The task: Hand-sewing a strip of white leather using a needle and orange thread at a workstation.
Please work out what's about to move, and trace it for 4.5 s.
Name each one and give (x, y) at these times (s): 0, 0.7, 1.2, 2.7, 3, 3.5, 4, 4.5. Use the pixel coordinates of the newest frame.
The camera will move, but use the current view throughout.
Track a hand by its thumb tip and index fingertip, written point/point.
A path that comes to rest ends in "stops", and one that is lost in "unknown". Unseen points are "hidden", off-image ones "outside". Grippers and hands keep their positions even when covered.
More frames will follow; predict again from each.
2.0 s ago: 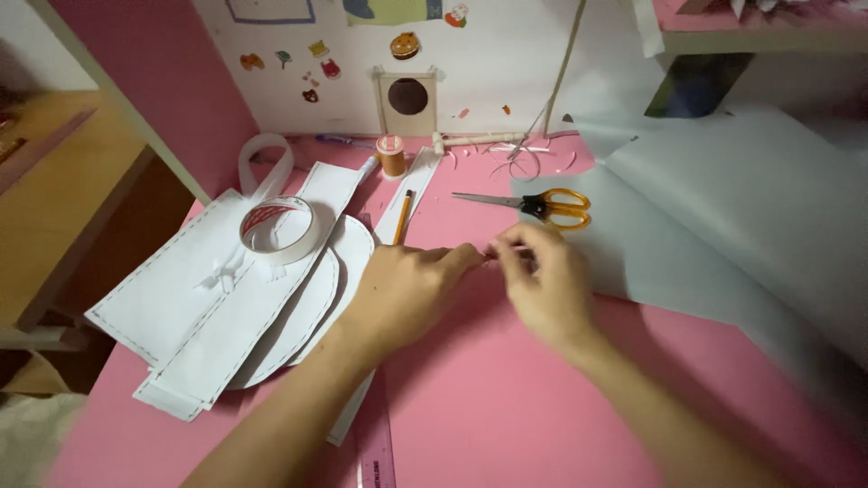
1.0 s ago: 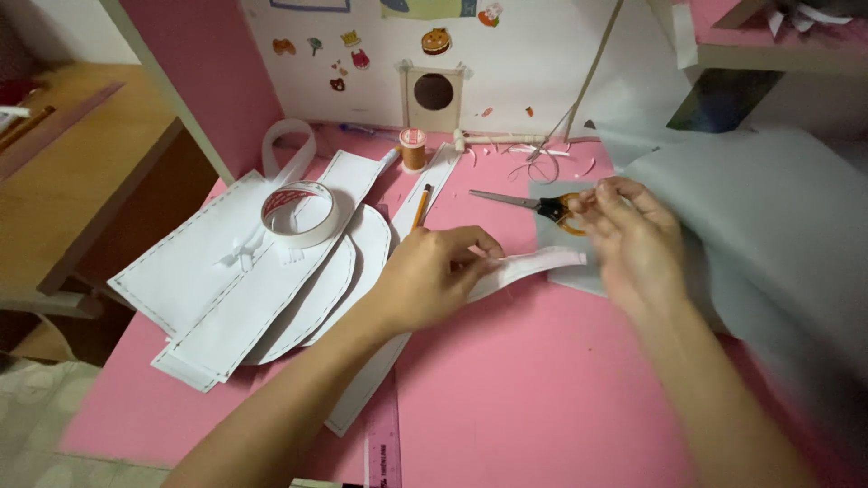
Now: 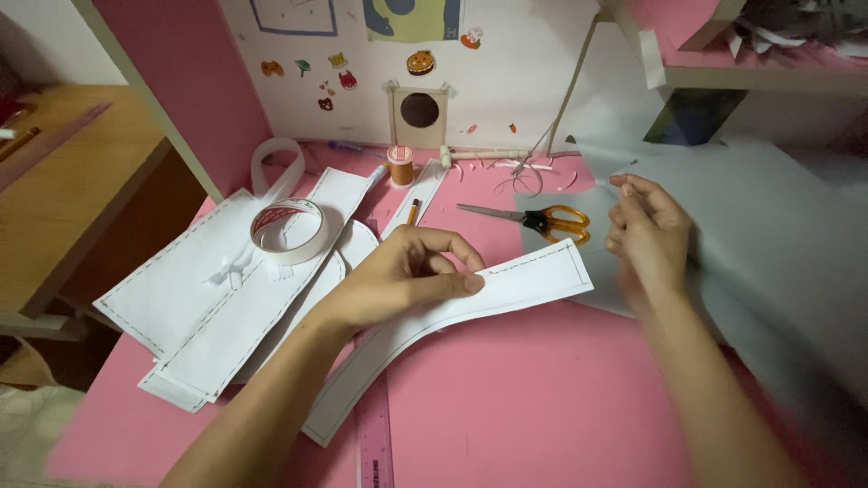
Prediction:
long white leather strip with grey backing: (431, 314) (437, 323) (418, 306) (429, 311) (444, 297) (488, 257) (437, 205) (499, 249)
sewing needle with orange thread: (614, 183) (604, 189) (522, 231) (482, 252) (484, 257) (488, 259) (548, 222) (514, 246)
left hand: (476, 285)/(484, 279) (482, 290)/(490, 280) (462, 256)/(459, 246) (469, 262)/(471, 251) (467, 261)/(475, 254) (468, 265)/(474, 262) (416, 219)/(427, 223) (481, 265)/(489, 263)
right hand: (625, 187)/(611, 182) (615, 198)/(603, 190) (527, 230)/(524, 228) (494, 263)/(483, 264) (499, 270)/(487, 269) (494, 263)/(484, 266) (549, 220)/(553, 225) (522, 245)/(533, 240)

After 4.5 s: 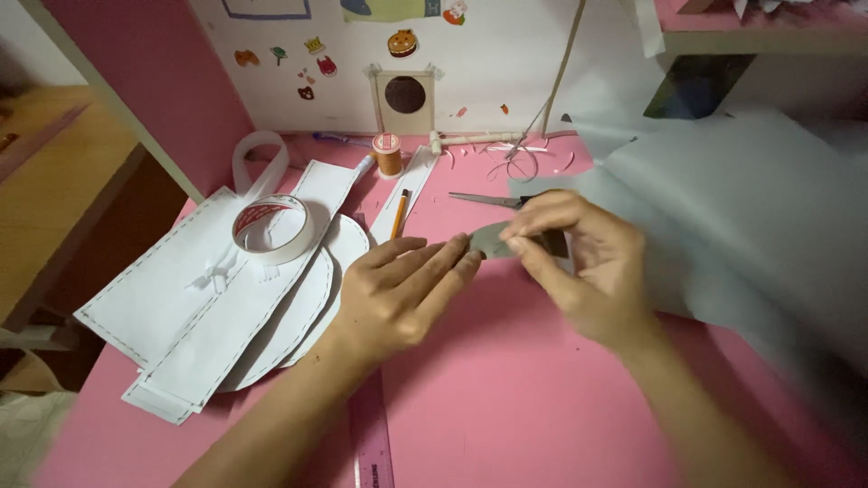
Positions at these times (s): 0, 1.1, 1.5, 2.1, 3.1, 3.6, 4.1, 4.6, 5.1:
long white leather strip with grey backing: (486, 244) (484, 242) (479, 244) (479, 247) (512, 276) (463, 306) (469, 304) (472, 298) (470, 296)
sewing needle with orange thread: (502, 240) (493, 250) (491, 249) (488, 252) (496, 260) (487, 271) (489, 275) (488, 272) (485, 268)
left hand: (466, 263)/(475, 259) (468, 265)/(475, 258) (463, 264)/(468, 265) (462, 261)/(470, 264) (463, 269)/(478, 264) (467, 286)/(478, 287) (472, 287)/(480, 289) (468, 285)/(478, 280) (468, 283)/(477, 277)
right hand: (510, 239)/(521, 233) (504, 239)/(506, 240) (501, 242)/(503, 242) (497, 241)/(499, 240) (500, 257)/(499, 251) (488, 267)/(490, 268) (487, 273)/(489, 274) (489, 261)/(491, 266) (489, 258)/(481, 267)

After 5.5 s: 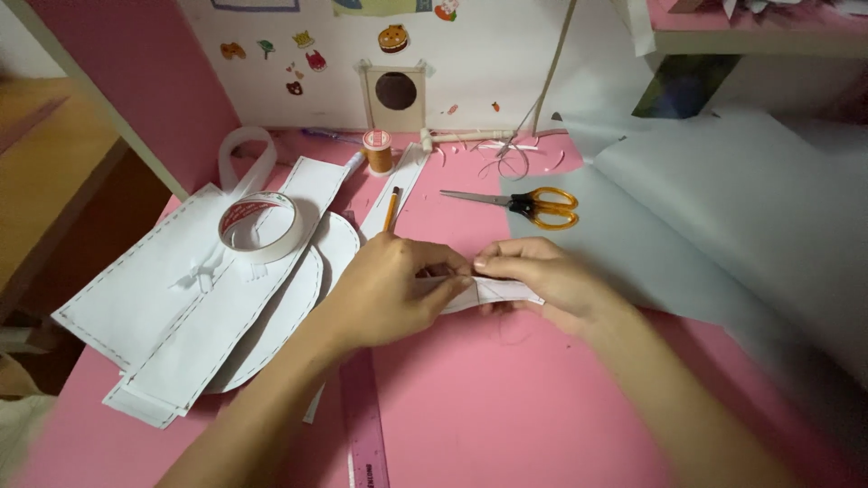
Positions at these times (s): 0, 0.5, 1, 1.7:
long white leather strip with grey backing: (464, 297) (468, 299) (474, 296) (448, 284)
sewing needle with orange thread: (476, 278) (478, 280) (477, 279) (464, 255)
left hand: (459, 282)/(467, 276) (465, 285)/(470, 284) (457, 281)/(463, 273) (457, 250)/(455, 269)
right hand: (478, 263)/(474, 272) (478, 265)/(469, 264) (478, 275)/(475, 281) (473, 251)/(467, 252)

